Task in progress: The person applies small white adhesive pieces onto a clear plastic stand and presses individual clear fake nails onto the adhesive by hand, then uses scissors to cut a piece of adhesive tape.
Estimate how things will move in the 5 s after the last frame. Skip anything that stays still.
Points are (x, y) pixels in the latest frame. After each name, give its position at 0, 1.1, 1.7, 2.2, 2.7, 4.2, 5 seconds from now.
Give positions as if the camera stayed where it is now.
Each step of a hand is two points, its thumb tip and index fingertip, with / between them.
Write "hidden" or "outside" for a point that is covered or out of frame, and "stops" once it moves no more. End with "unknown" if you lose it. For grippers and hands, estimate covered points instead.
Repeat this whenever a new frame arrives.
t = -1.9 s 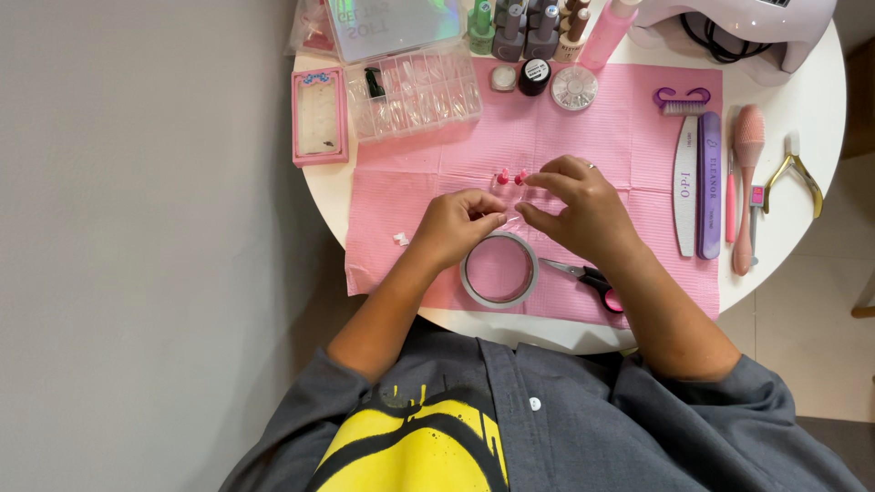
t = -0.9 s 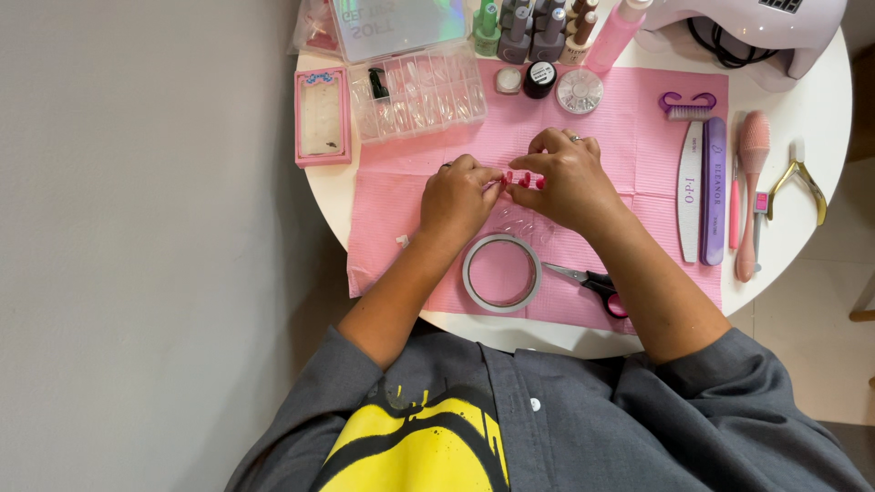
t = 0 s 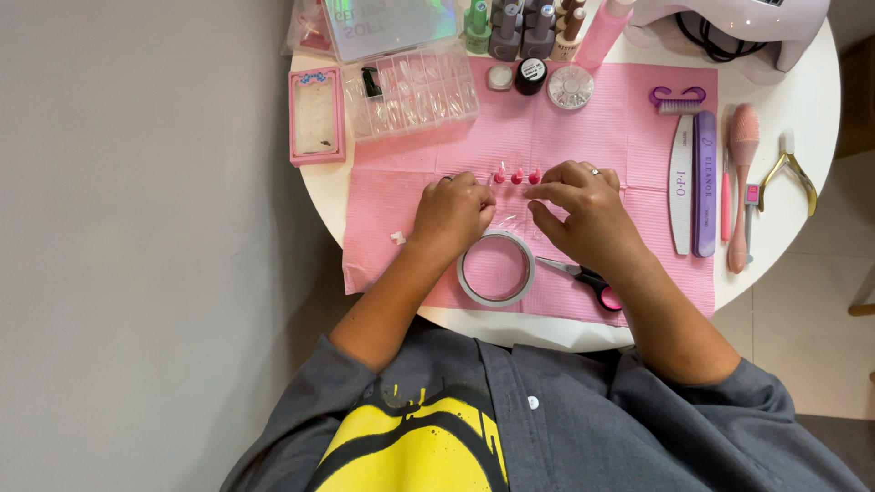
clear fake nail: hidden (513, 226) (513, 206) (516, 205) (520, 171) stops
left hand: (489, 205)/(487, 206) (499, 220)/(503, 214) (515, 216)/(520, 216) (509, 205)/(515, 204) (490, 184)/(492, 175) stops
right hand: (533, 205)/(530, 200) (525, 233)/(530, 227) (523, 211)/(520, 204) (515, 211)/(521, 190) (522, 184)/(524, 165) (518, 223)/(518, 211) (537, 207)/(539, 181)

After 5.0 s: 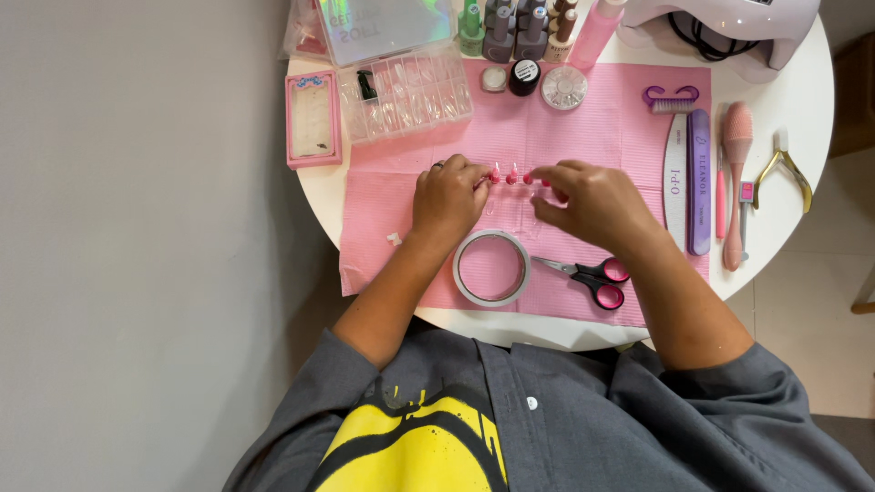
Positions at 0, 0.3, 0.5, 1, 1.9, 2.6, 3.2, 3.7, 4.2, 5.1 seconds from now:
right hand: (531, 206)/(533, 181) (538, 186)/(537, 164) (535, 187)/(535, 164) (533, 187)/(537, 164) (556, 235)/(559, 224) (576, 248)/(557, 231) (579, 244)/(571, 232) (563, 251)/(568, 233) (566, 240)/(568, 217) (547, 189)/(556, 169)

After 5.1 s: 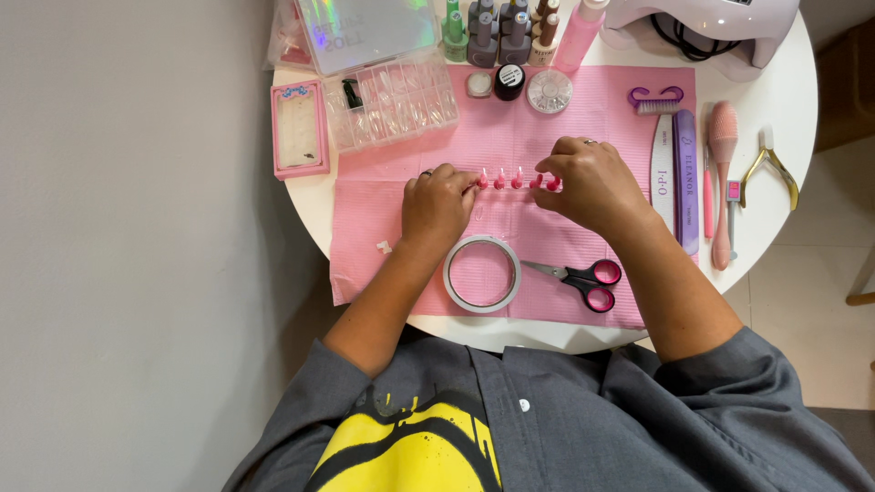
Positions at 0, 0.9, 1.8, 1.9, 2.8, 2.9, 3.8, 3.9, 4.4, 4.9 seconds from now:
clear fake nail: hidden hidden hidden hidden (560, 215) (558, 213) (557, 178) stops
left hand: (473, 191)/(476, 180) (474, 192)/(475, 181) (473, 191)/(476, 182) (473, 192)/(476, 182) (473, 191)/(476, 181) (472, 191)/(476, 181) (472, 191)/(475, 180) (472, 191)/(475, 180) (470, 189)/(472, 179) (417, 192)/(419, 186)
right hand: (534, 194)/(542, 173) (537, 236)/(537, 233) (566, 237)/(567, 213) (567, 233)/(567, 215) (564, 240)/(560, 213) (564, 238)/(560, 214) (550, 194)/(557, 171) (551, 194)/(557, 173) (559, 197)/(553, 166) (489, 221)/(485, 220)

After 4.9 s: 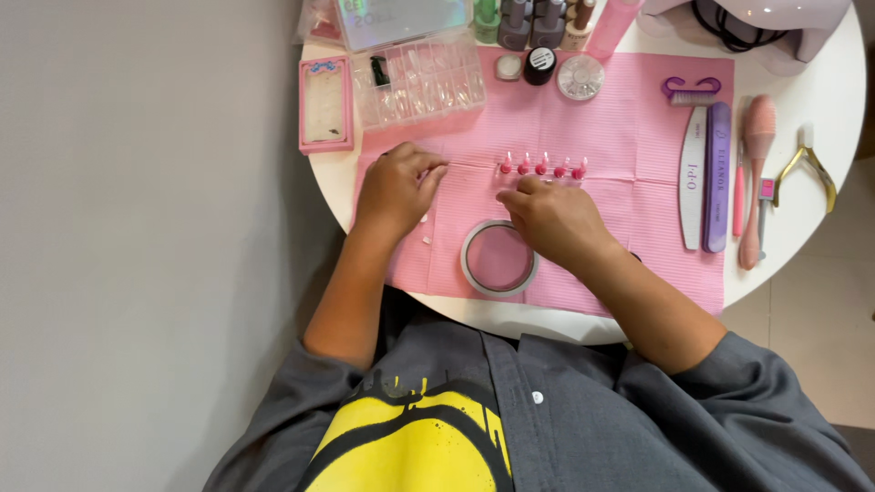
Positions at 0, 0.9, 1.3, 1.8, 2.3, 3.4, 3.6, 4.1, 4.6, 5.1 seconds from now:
white tape roll: (499, 257) (499, 257) (499, 257) (499, 257) (499, 257) (499, 257) (499, 257) (503, 256) (596, 264) (706, 294)
black and pink scissors: (633, 257) (633, 257) (633, 257) (633, 257) (633, 257) (633, 257) (633, 257) (633, 257) (633, 257) (596, 266)
clear fake nail: hidden (481, 190) (453, 90) (414, 83) hidden hidden hidden hidden hidden hidden
left hand: (441, 173)/(444, 167) (421, 234)/(423, 211) (422, 239)/(421, 211) (414, 231)/(413, 217) (407, 232)/(406, 219) (394, 218)/(393, 213) (395, 224)/(399, 218) (433, 215)/(445, 196) (539, 202)/(546, 197) (586, 277)/(602, 257)
right hand: (512, 206)/(508, 205) (484, 193)/(485, 186) (454, 94)/(453, 85) (419, 90)/(414, 84) (427, 235)/(429, 225) (413, 221)/(414, 225) (423, 220)/(428, 217) (493, 304)/(488, 226) (589, 325)/(620, 232) (693, 338)/(752, 264)

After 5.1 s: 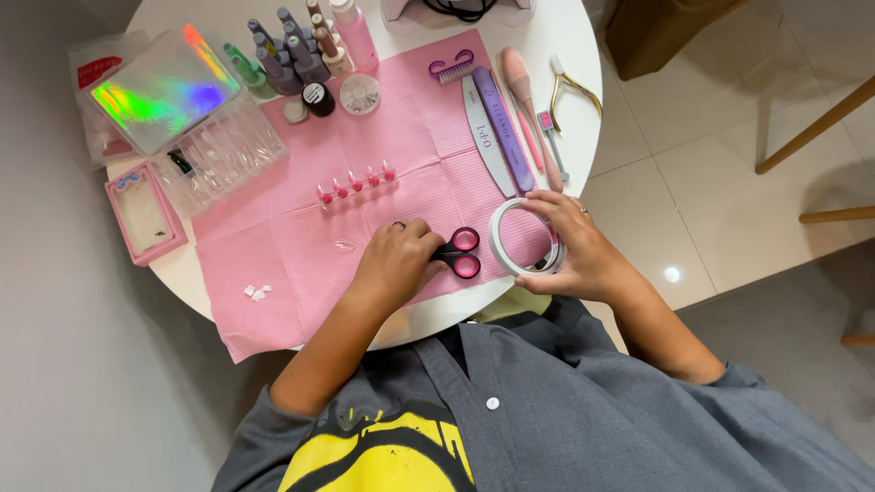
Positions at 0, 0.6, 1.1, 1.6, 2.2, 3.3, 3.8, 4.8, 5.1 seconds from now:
white tape roll: (526, 238) (512, 234) (512, 233) (507, 228) stops
black and pink scissors: (437, 253) (382, 242) (323, 232) (262, 278) (323, 277) (303, 277) (317, 273) (523, 221) (508, 221)
clear fake nail: (344, 246) hidden hidden (342, 245) (300, 203) hidden hidden hidden hidden
left hand: (437, 265)/(439, 243) (386, 259)/(382, 235) (339, 249)/(325, 227) (278, 287)/(263, 267) (332, 286)/(324, 263) (273, 289)/(265, 272) (269, 286)/(267, 283) (450, 263)/(453, 247) (487, 272)/(477, 225)
right hand: (516, 283)/(522, 202) (500, 273)/(505, 203) (484, 272)/(487, 218) (349, 243)/(349, 234) (301, 205)/(300, 195) (328, 285)/(313, 258) (347, 298)/(328, 262) (513, 253)/(539, 219) (500, 251)/(521, 217)

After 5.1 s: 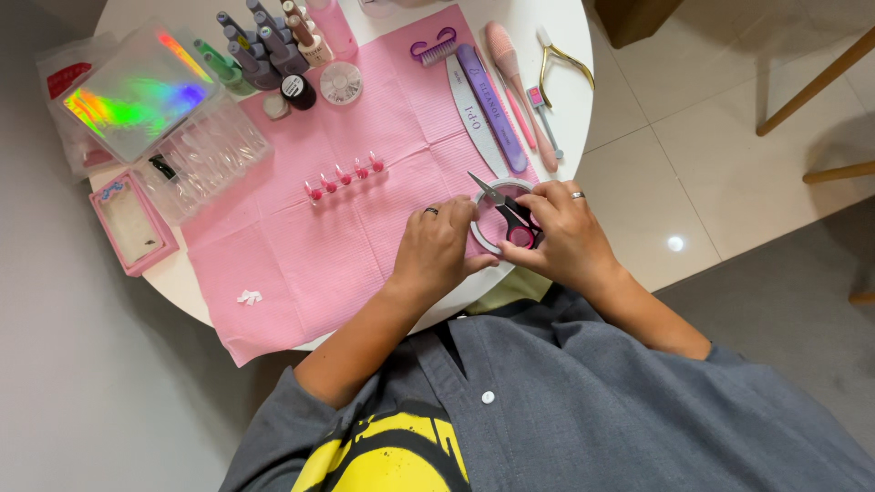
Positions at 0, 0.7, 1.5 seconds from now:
white tape roll: (505, 219) (505, 217) (479, 232)
black and pink scissors: (507, 210) (508, 206) (482, 226)
left hand: (489, 263)/(476, 216) (498, 260)/(481, 208) (353, 268)/(350, 259)
right hand: (501, 241)/(521, 205) (496, 256)/(513, 184) (401, 260)/(394, 243)

